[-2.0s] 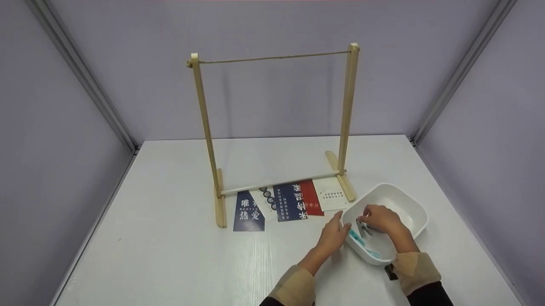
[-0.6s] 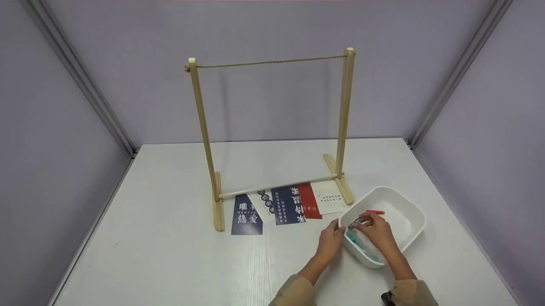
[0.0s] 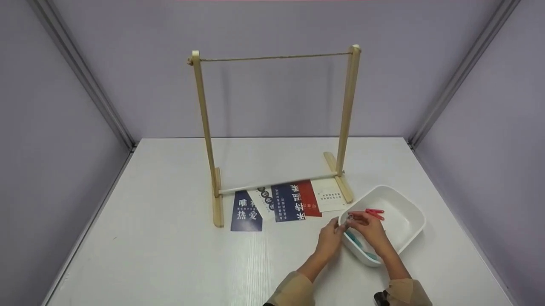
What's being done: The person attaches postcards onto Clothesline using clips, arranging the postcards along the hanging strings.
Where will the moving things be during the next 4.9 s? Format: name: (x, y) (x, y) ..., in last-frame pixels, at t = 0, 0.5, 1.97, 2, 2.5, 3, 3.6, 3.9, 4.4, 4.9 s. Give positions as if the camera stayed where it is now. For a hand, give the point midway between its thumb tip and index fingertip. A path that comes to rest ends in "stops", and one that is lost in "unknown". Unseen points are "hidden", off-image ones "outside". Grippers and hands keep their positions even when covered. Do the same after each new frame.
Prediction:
gray clothespin: (349, 222) (348, 223) (365, 220) stops
navy postcard with a row of large white characters: (289, 201) (289, 201) (289, 201) (289, 201) (293, 204) (296, 216) (296, 216) (296, 215) (295, 216) (295, 211)
left hand: (343, 220) (343, 221) (291, 212) (289, 213) (290, 217) (295, 222) (304, 218) (305, 214) (308, 211) (299, 203)
right hand: (347, 217) (347, 219) (364, 215) stops

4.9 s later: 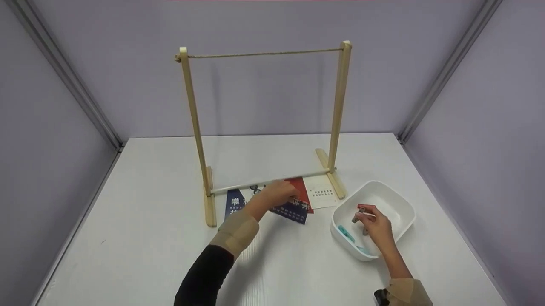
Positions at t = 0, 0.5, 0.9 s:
navy postcard with a row of large white characters: (288, 208) (286, 192) (283, 172)
left hand: (292, 200) (286, 182) (274, 164)

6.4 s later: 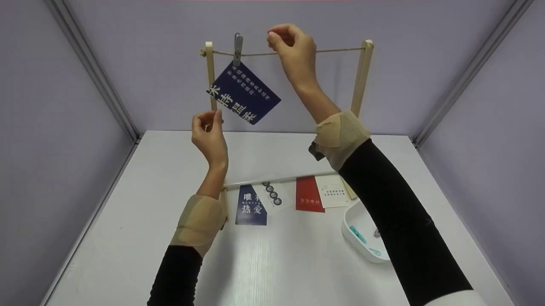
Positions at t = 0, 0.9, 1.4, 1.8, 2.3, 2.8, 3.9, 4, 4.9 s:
turquoise clothespin: (358, 235) (358, 235) (358, 235) (358, 235) (357, 233) (361, 230) (367, 221) stops
left hand: (216, 112) (329, 198) (345, 215) (348, 219) (348, 220) (348, 220) (348, 220) (348, 220) (277, 199)
right hand: (268, 34) (356, 167) (366, 213) (358, 232) (359, 238) (362, 234) (366, 217) stops

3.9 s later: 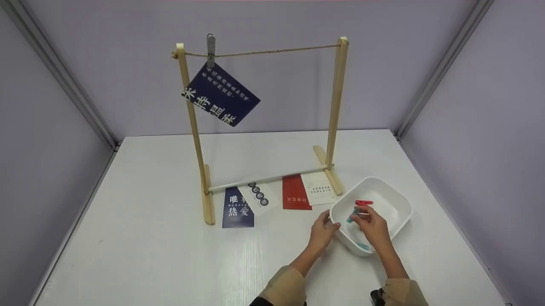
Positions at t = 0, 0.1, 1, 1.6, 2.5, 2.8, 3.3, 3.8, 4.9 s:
white postcard with four dark circles: (258, 195) (258, 195) (257, 194) (258, 193) (270, 199) (266, 195) (273, 189) (285, 203) (284, 210)
left hand: (335, 216) (335, 216) (264, 200) (265, 207) (262, 201) (258, 197) (262, 193) (262, 189) (267, 196)

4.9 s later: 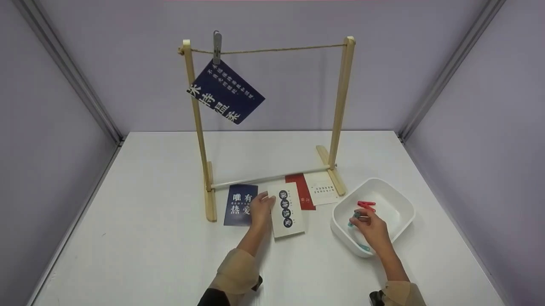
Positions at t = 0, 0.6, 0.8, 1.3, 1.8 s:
turquoise clothespin: (354, 219) (353, 217) (352, 211) (353, 177) (328, 112)
white postcard with four dark circles: (286, 209) (281, 178) (278, 165) (274, 141) (263, 120)
left hand: (270, 195) (259, 166) (256, 154) (253, 132) (240, 114)
right hand: (352, 216) (351, 215) (352, 210) (353, 176) (327, 110)

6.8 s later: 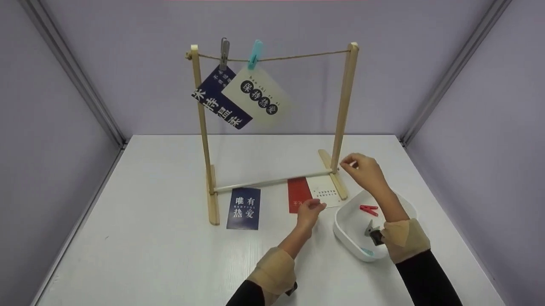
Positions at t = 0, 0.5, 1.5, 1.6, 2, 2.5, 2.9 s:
gray clothespin: (370, 229) (370, 229) (372, 224) (374, 223) (373, 218) stops
left hand: (321, 202) (335, 219) stops
right hand: (341, 164) (370, 221) (367, 221) (368, 217) (370, 213) (373, 211) (374, 211)

